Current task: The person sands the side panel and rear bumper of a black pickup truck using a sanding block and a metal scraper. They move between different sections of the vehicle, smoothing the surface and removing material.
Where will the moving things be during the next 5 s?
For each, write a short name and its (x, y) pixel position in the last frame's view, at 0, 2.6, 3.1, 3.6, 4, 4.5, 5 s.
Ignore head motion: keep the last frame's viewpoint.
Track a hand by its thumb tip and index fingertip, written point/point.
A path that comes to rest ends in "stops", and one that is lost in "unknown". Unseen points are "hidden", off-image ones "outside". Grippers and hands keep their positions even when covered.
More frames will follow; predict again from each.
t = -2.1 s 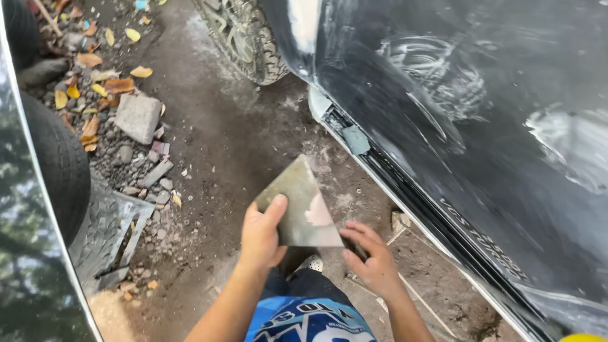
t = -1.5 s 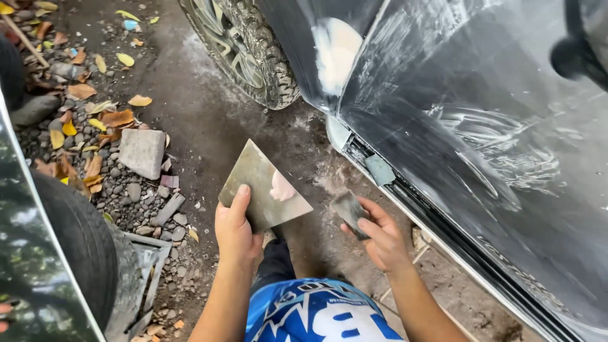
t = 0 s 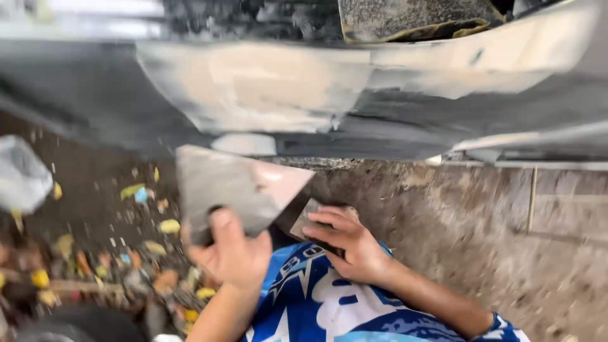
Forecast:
large metal plate with pink filler: (236, 190) hidden hidden (23, 36) (20, 40) (27, 37) (34, 40)
small metal scraper: (313, 224) (267, 173) (249, 159) (236, 167) (234, 171) (241, 162) (261, 172)
right hand: (326, 249)/(308, 232) (271, 175)/(278, 162) (251, 154)/(259, 147) (238, 166)/(250, 157) (237, 171)/(248, 160) (247, 157)/(253, 151) (265, 175)/(272, 167)

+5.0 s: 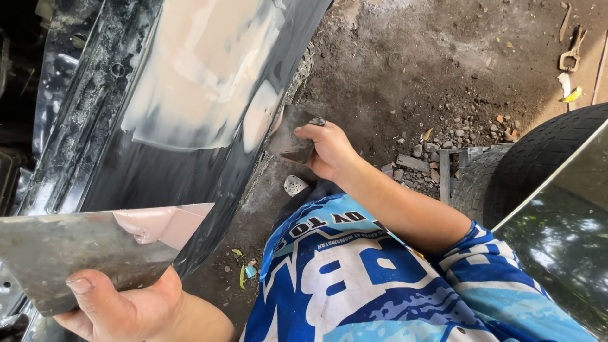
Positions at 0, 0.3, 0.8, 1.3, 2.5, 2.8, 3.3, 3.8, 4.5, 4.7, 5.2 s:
large metal plate with pink filler: (95, 250) (96, 251) (96, 253) (94, 250) (191, 195) (183, 201) outside outside outside outside outside
small metal scraper: (293, 134) (288, 126) (301, 122) (292, 108) (262, 210) (281, 153) (192, 123) (219, 130) (174, 75) (192, 87) (175, 90)
left hand: (116, 255)/(84, 273) (118, 258)/(81, 266) (111, 257)/(89, 275) (125, 237)/(80, 269) (191, 226)/(178, 208) (159, 215)/(158, 194) outside outside outside outside outside
right hand: (298, 130)/(292, 122) (288, 119)/(283, 111) (307, 117)/(297, 108) (307, 100)/(295, 85) (279, 251)/(257, 230) (285, 201)/(267, 169) (214, 163)/(181, 142) (230, 167)/(202, 147) (200, 133)/(161, 104) (209, 140)/(171, 114) (200, 145)/(160, 117)

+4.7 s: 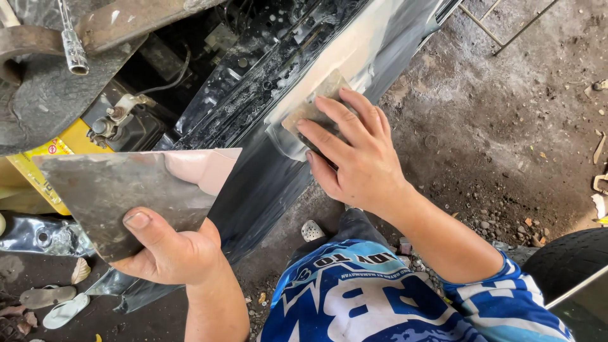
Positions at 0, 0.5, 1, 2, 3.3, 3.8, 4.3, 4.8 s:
large metal plate with pink filler: (135, 195) (135, 192) (134, 192) (260, 196) (143, 190) (148, 188) stops
small metal scraper: (319, 112) (310, 110) (314, 140) (344, 188) (337, 125) (329, 131) (348, 139) (349, 97)
left hand: (134, 217)/(98, 208) (135, 214)/(101, 202) (135, 217)/(93, 207) (243, 198)/(240, 179) (143, 211)/(91, 205) (147, 210)/(97, 198) (147, 209)/(98, 203) (151, 207)/(104, 201)
right hand: (312, 152)/(301, 125) (308, 153)/(296, 125) (307, 172)/(297, 152) (355, 219)/(343, 192) (327, 160)/(320, 135) (323, 164)/(315, 141) (347, 171)/(336, 149) (341, 131)/(336, 107)

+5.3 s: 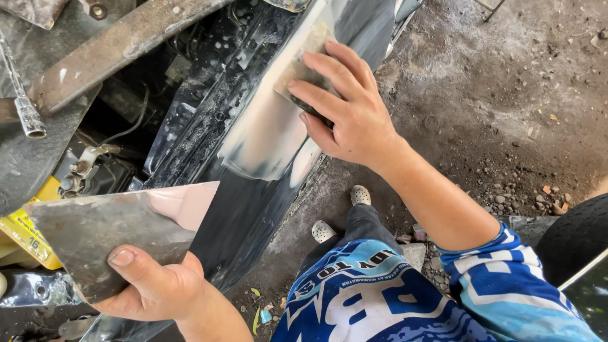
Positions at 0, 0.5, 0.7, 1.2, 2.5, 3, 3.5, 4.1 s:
large metal plate with pink filler: (120, 232) (127, 232) (127, 231) (127, 228) (129, 216) (137, 206) (140, 202) (138, 194)
small metal scraper: (309, 71) (319, 69) (323, 44) (352, 14) outside outside (330, 59) (308, 68)
left hand: (119, 253)/(73, 256) (122, 250)/(83, 254) (124, 251)/(85, 251) (123, 247)/(88, 246) (141, 221)/(108, 213) (133, 216)/(68, 224) (130, 210)/(78, 211) (130, 210)/(93, 204)
right hand: (311, 117)/(296, 91) (321, 107)/(307, 80) (326, 88)/(314, 61) (353, 57)/(345, 30) (364, 41)/(353, 8) (362, 50)/(353, 17) (332, 105)/(322, 76) (313, 116)/(300, 88)

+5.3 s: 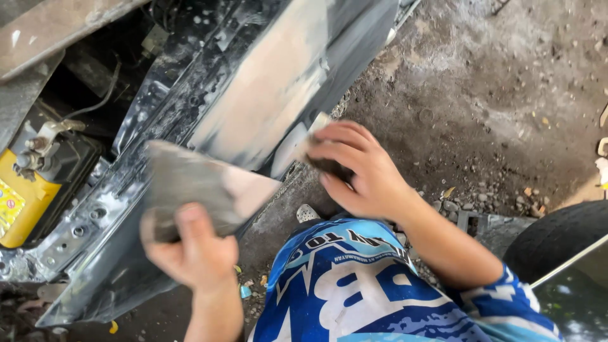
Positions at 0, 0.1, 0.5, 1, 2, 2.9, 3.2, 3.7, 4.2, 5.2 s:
large metal plate with pink filler: (201, 190) (249, 182) (249, 171) (158, 200) outside outside outside outside (414, 39) (391, 71)
small metal scraper: (323, 147) (316, 187) (323, 159) (315, 87) (597, 15) outside outside outside outside outside
left hand: (193, 202)/(176, 190) (233, 193)/(223, 181) (240, 184)/(231, 169) (157, 223)/(114, 215) (580, 2)/outside outside outside outside (411, 32)/(407, 39) (388, 60)/(380, 67)
right hand: (326, 181)/(312, 159) (332, 209)/(318, 187) (321, 201)/(312, 178) (311, 125)/(303, 98) (577, 46)/(591, 14) outside outside outside outside outside

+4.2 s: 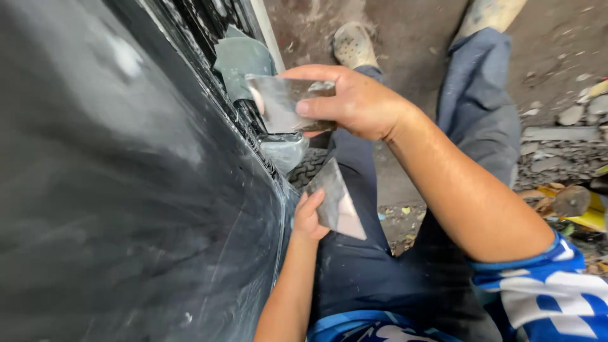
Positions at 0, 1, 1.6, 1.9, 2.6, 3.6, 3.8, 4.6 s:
large metal plate with pink filler: (333, 201) (346, 184) (353, 179) (357, 179) (348, 181) (340, 174) (332, 145) (305, 244)
small metal scraper: (290, 105) (255, 157) (265, 166) (260, 166) (240, 164) (305, 139) (356, 167) (225, 124)
left hand: (321, 193)/(326, 177) (330, 180)/(330, 181) (320, 182)/(331, 169) (331, 181)/(331, 168) (321, 179)/(325, 169) (324, 172)/(330, 155) (319, 152)/(319, 130) (287, 242)/(293, 228)
right hand: (300, 111)/(278, 83) (261, 170)/(250, 153) (272, 175)/(260, 157) (266, 178)/(256, 160) (259, 187)/(248, 164) (323, 162)/(301, 131) (384, 187)/(350, 162) (263, 135)/(220, 140)

